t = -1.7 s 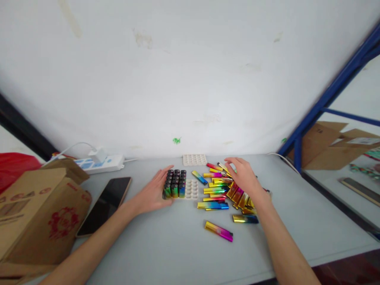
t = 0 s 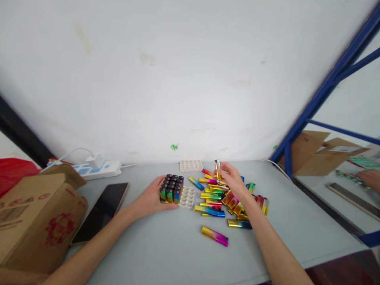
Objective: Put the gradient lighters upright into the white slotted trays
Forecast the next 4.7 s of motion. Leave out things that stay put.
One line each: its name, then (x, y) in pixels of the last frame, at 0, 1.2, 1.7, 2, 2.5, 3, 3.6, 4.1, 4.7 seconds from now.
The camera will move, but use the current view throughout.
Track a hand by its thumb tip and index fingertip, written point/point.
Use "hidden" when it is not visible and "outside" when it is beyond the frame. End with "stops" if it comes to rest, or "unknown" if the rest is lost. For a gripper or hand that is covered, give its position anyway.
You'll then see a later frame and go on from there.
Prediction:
silver-gold gradient lighter: (218, 169) (201, 182) (194, 183) (188, 187) stops
right hand: (215, 169)/(216, 167) (199, 178)/(206, 189) (191, 182)/(199, 191) (188, 187)/(192, 191) (203, 181)/(201, 178) (205, 180)/(202, 178) (205, 172)/(205, 182) (208, 171)/(207, 185) (198, 181)/(200, 184)

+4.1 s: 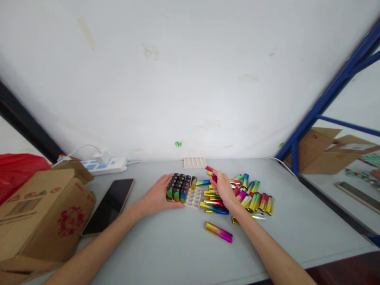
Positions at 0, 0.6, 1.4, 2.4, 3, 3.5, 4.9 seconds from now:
magenta-gold gradient lighter: (214, 179) (209, 180) (193, 185) stops
red-gold gradient lighter: hidden hidden (233, 182) (230, 181) (226, 169) (216, 176) (193, 188)
right hand: (212, 167)/(211, 182) (202, 177)/(204, 181) (190, 191)/(198, 192) (229, 181)/(228, 179) (221, 165)/(223, 169) (211, 163)/(213, 179) (190, 192)/(197, 196)

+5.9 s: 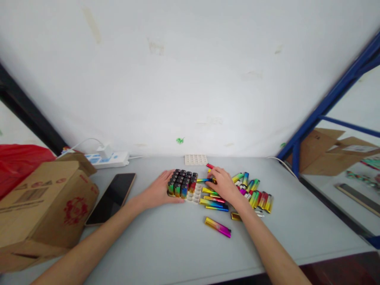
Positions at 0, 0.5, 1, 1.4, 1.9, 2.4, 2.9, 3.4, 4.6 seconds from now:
blue-gold gradient lighter: (205, 180) (217, 174) (214, 175) (211, 176) (204, 186) (191, 189) stops
right hand: (207, 181)/(207, 178) (215, 163)/(213, 167) unknown

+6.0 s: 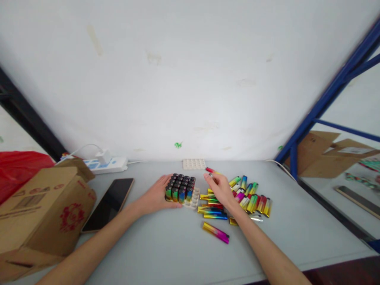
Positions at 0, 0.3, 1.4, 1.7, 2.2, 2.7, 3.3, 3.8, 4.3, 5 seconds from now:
silver-gold gradient lighter: (211, 177) (211, 180) (192, 195) (191, 195) (189, 195) stops
green-gold gradient lighter: hidden hidden (253, 189) (253, 189) (253, 189) (253, 189) (253, 187) (253, 187) (251, 175) (213, 178)
right hand: (203, 174)/(214, 186) (203, 176)/(211, 187) (186, 202)/(186, 197) (186, 203)/(185, 196) (184, 203)/(185, 195) (197, 186)/(197, 182) (244, 168)/(245, 165) (255, 180)/(258, 181) (252, 164)/(251, 169) (211, 167)/(214, 182)

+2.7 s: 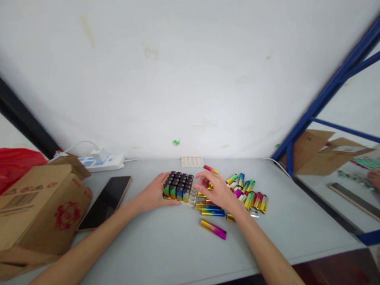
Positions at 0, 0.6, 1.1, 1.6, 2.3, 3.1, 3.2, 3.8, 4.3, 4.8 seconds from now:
green-gold gradient lighter: (251, 186) (250, 185) (250, 184) (249, 173) (211, 175) (198, 182) stops
right hand: (195, 184)/(195, 180) (242, 166)/(242, 163) (252, 178)/(255, 178) (249, 162)/(249, 167) (209, 164)/(212, 180) (197, 175)/(199, 177) (195, 177)/(198, 178) (209, 174)/(207, 175) (226, 170)/(224, 169) (220, 184)/(220, 184)

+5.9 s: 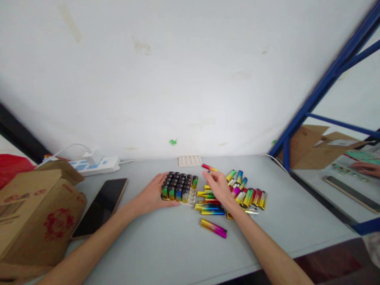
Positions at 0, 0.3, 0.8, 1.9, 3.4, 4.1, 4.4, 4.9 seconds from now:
silver-gold gradient lighter: (211, 174) (213, 173) (203, 179) (194, 184) stops
blue-gold gradient lighter: (239, 177) (239, 177) (239, 177) (235, 169) (223, 171) (201, 186) (194, 186) (194, 190)
right hand: (202, 170)/(212, 184) (204, 169)/(210, 180) (197, 180)/(199, 184) (228, 165)/(228, 165) (215, 164)/(220, 177) (192, 190)/(201, 196) (191, 192)/(198, 195) (213, 177)/(214, 182)

